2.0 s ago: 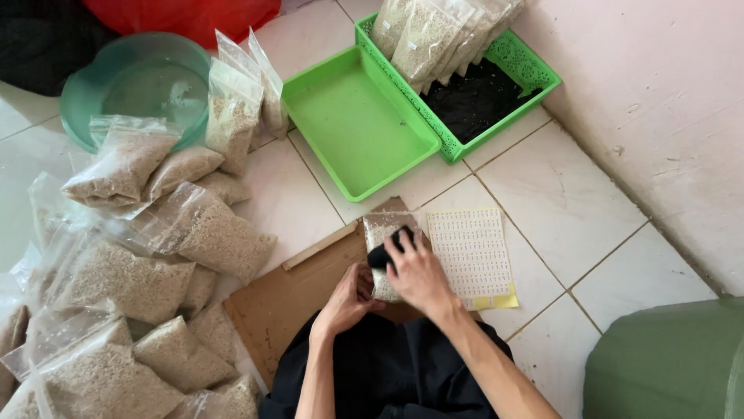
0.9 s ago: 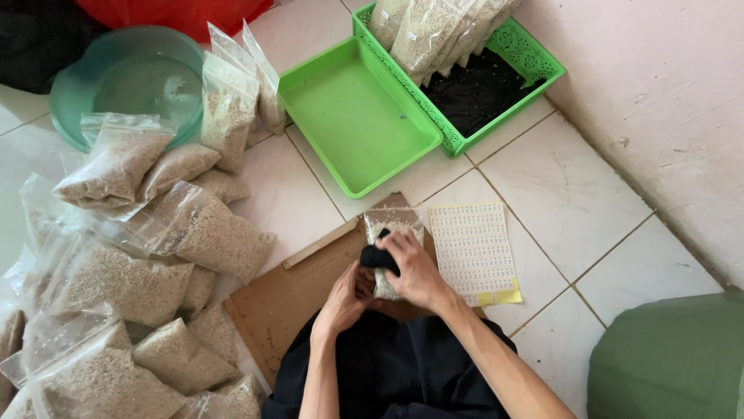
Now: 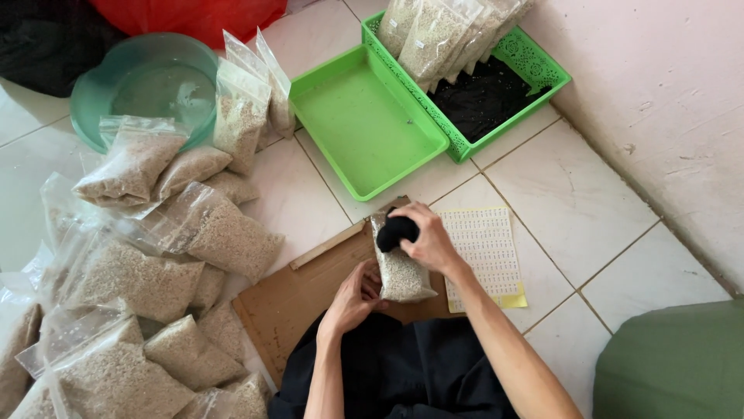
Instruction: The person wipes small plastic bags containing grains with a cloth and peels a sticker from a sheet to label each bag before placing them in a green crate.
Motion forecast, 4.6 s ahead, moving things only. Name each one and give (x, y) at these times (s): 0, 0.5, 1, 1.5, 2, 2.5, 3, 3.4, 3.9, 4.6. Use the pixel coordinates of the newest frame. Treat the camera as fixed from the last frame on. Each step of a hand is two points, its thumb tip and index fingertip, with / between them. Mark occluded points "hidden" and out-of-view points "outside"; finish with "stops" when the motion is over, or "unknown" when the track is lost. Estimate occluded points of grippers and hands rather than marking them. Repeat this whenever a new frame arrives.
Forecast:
black cloth: (395, 232) (395, 275) (451, 266) (408, 234) (411, 300) (426, 249) (390, 260) (329, 258) (345, 259) (347, 268)
small clear bag of grains: (403, 260) (400, 245) (401, 256) (401, 257) (400, 250) (397, 256) (421, 249) stops
yellow-backed sticker sheet: (482, 258) (482, 258) (482, 258) (482, 258) (482, 258) (482, 258) (482, 258) (482, 258) (480, 254) (463, 225)
left hand: (392, 306)/(376, 262) (390, 306)/(376, 261) (388, 307)/(375, 260) (392, 307)/(377, 261) (379, 302)/(377, 260) (370, 306)/(376, 263) (380, 272)/(364, 229) (330, 256)/(316, 235) (349, 275)/(356, 248) (371, 261)/(371, 251)
right hand: (407, 243)/(391, 221) (407, 286)/(388, 267) (464, 276)/(445, 260) (414, 242)/(404, 218) (423, 308)/(403, 295) (448, 243)/(438, 219) (398, 261)/(407, 247) (473, 256)/(470, 248) (522, 300)/(526, 294) (495, 227)/(500, 214)

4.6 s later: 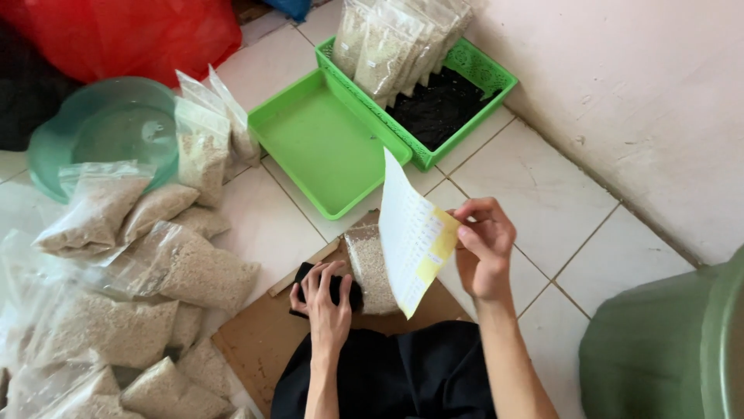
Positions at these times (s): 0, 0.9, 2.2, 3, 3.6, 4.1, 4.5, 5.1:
black cloth: (325, 287) (307, 293) stops
yellow-backed sticker sheet: (414, 236) (362, 279) (388, 275) (375, 268) (384, 260) (385, 259) (381, 267) (380, 274)
left hand: (349, 278)/(348, 268) (373, 301)/(345, 258) (369, 292)/(361, 280) (375, 291)/(363, 278) (385, 291)/(372, 280) (376, 290)/(368, 278) (369, 288)/(365, 271) (377, 290)/(371, 283)
right hand: (458, 231)/(460, 218) (394, 254)/(401, 246) (379, 289)/(381, 264) (378, 284)/(375, 267) (386, 280)/(379, 266) (382, 281)/(373, 268) (383, 283)/(379, 272) (384, 282)/(391, 267)

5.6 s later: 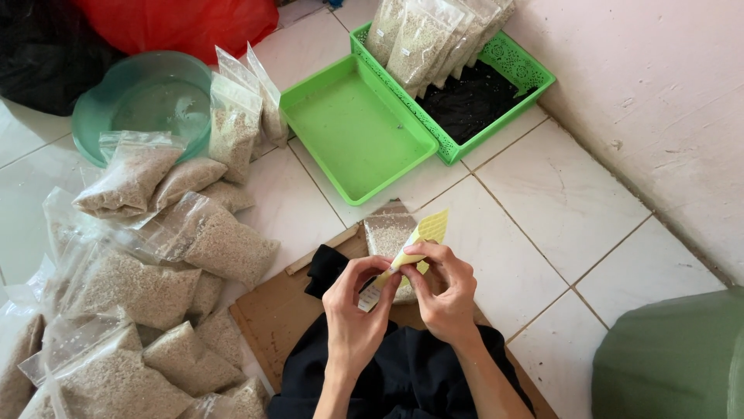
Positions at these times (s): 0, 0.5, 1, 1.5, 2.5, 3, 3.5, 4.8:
left hand: (398, 276)/(391, 268) (400, 279)/(391, 269) (400, 279)/(393, 271) (401, 280)/(393, 276) (405, 277)/(396, 269) (405, 275)/(399, 274) (407, 277)/(403, 276) (409, 269)/(409, 256)

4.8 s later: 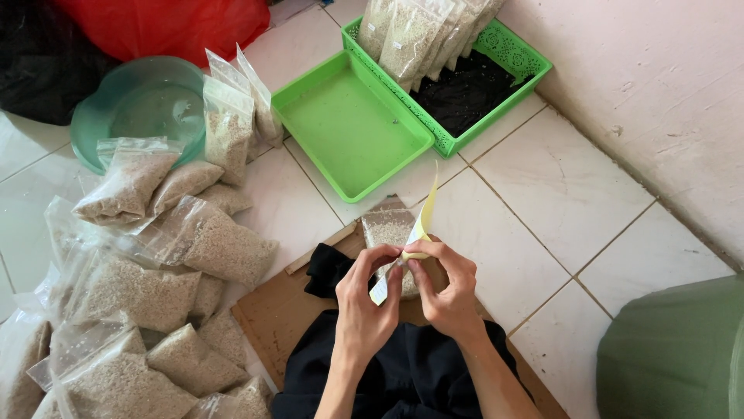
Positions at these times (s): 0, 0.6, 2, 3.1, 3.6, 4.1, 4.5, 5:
yellow-backed sticker sheet: (417, 235) (418, 237) (444, 206) (456, 191) stops
left hand: (400, 265)/(399, 252) (396, 263)/(398, 261) (378, 241)/(376, 246) (390, 238)/(390, 255) (390, 240)/(385, 251) (398, 244)/(388, 254) (400, 249)/(387, 256) (392, 250)/(381, 252)
right hand: (410, 260)/(405, 250) (411, 258)/(406, 251) (446, 230)/(447, 219) (460, 228)/(460, 198) stops

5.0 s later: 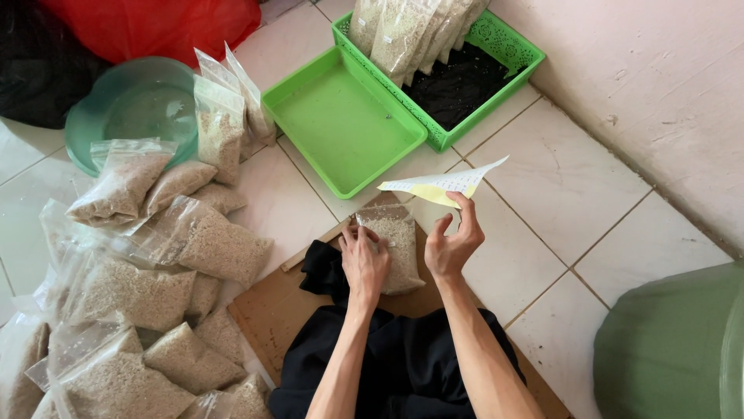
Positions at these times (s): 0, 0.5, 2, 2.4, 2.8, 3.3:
yellow-backed sticker sheet: (443, 185) (441, 182) (475, 286) (471, 295) (476, 289) (476, 289)
left hand: (386, 244)/(375, 246) (388, 244)/(374, 240) (383, 246)/(368, 235) (389, 245)/(365, 230) (376, 239)/(353, 226) (381, 243)/(349, 221)
right hand: (450, 219)/(447, 192) (443, 218)/(443, 194) (513, 283)/(525, 280) (505, 286)/(513, 266) (420, 252)/(429, 236) (389, 244)/(416, 212)

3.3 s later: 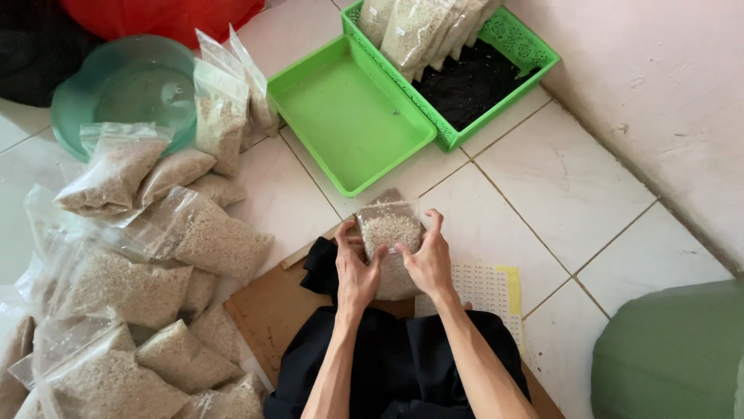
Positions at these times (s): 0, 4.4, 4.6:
small clear bag of grains: (391, 248) (516, 24) (519, 19)
small white sticker label: (393, 250) hidden (504, 22)
right hand: (394, 248)/(423, 216) (515, 35)/(523, 42) (521, 34)/(533, 41)

